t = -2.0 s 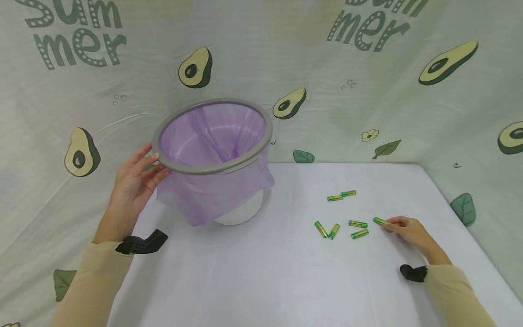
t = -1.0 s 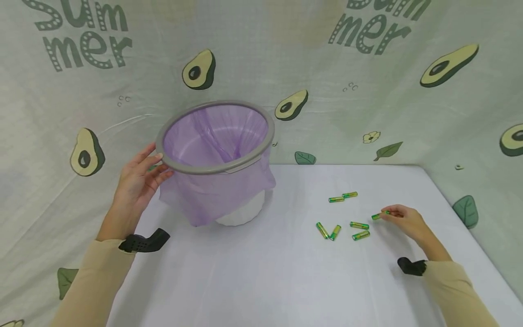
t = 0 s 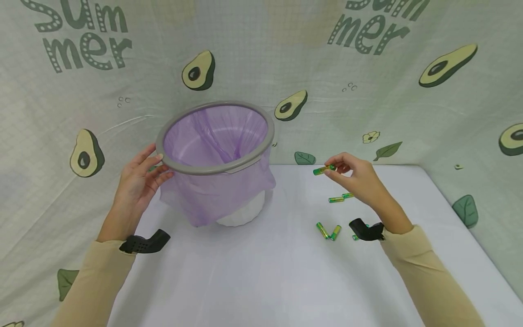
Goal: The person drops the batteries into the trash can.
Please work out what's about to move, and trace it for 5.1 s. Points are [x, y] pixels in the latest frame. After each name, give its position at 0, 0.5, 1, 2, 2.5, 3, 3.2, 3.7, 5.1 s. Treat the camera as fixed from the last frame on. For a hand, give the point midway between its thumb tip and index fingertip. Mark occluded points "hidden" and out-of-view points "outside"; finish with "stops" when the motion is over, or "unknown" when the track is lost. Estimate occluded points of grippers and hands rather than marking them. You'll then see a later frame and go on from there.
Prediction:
green and gold battery: [324, 169] [278, 148] [235, 155] hidden hidden hidden hidden hidden hidden
right hand: [329, 169] [281, 147] [235, 154] [212, 165] [249, 162] [306, 177] [326, 185] [355, 204] [372, 237]

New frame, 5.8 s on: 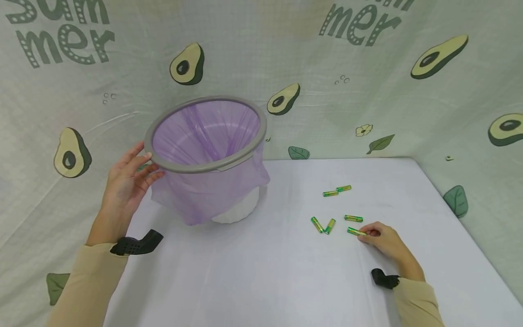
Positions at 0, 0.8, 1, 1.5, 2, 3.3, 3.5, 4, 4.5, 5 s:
green and gold battery: [356, 233] [358, 223] [355, 215] [343, 182] [314, 148] [255, 123] hidden hidden hidden hidden
right hand: [364, 238] [365, 224] [363, 213] [352, 180] [325, 145] [263, 115] [264, 116] [272, 120] [293, 141] [318, 162]

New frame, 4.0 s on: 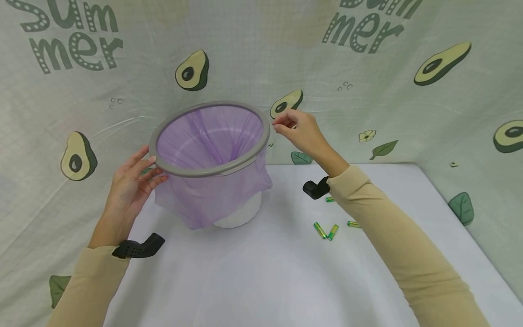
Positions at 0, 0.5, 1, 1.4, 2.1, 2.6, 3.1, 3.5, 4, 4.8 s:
right hand: [275, 125] [296, 146] [321, 167] [343, 183] [356, 206] [362, 218] [365, 226] [367, 231] [368, 232] [364, 218]

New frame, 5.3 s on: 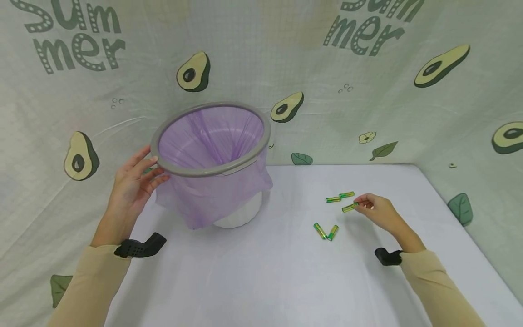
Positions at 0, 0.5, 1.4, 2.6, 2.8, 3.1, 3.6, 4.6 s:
green and gold battery: [351, 207] [339, 190] [300, 134] [246, 115] hidden hidden hidden hidden
right hand: [359, 206] [349, 188] [305, 127] [243, 103] [234, 104] [237, 108] [266, 113] [324, 169]

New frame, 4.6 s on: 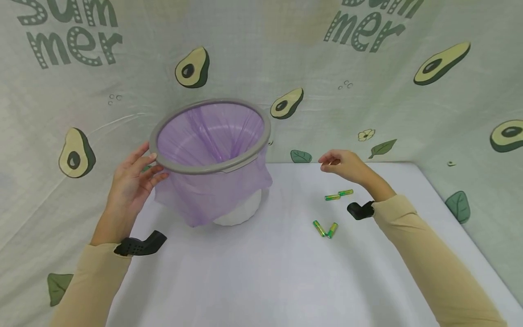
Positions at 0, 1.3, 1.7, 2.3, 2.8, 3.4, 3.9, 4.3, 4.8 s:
green and gold battery: [333, 230] [333, 232] [335, 235] [334, 235] [333, 233] [336, 219] [328, 195] [320, 176] [305, 152]
right hand: [324, 166] [338, 229] [340, 237] [341, 239] [340, 235] [341, 218] [334, 193] [326, 175] [308, 151]

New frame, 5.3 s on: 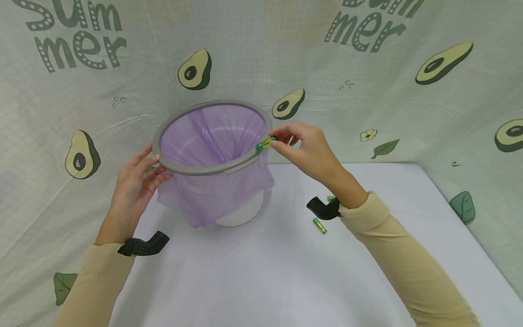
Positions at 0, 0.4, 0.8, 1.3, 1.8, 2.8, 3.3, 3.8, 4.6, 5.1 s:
green and gold battery: [266, 143] [254, 147] [250, 147] hidden hidden hidden hidden hidden hidden hidden
right hand: [272, 140] [259, 144] [255, 145] [254, 145] [265, 150] [311, 188] [318, 207] [323, 226] [325, 233] [326, 233]

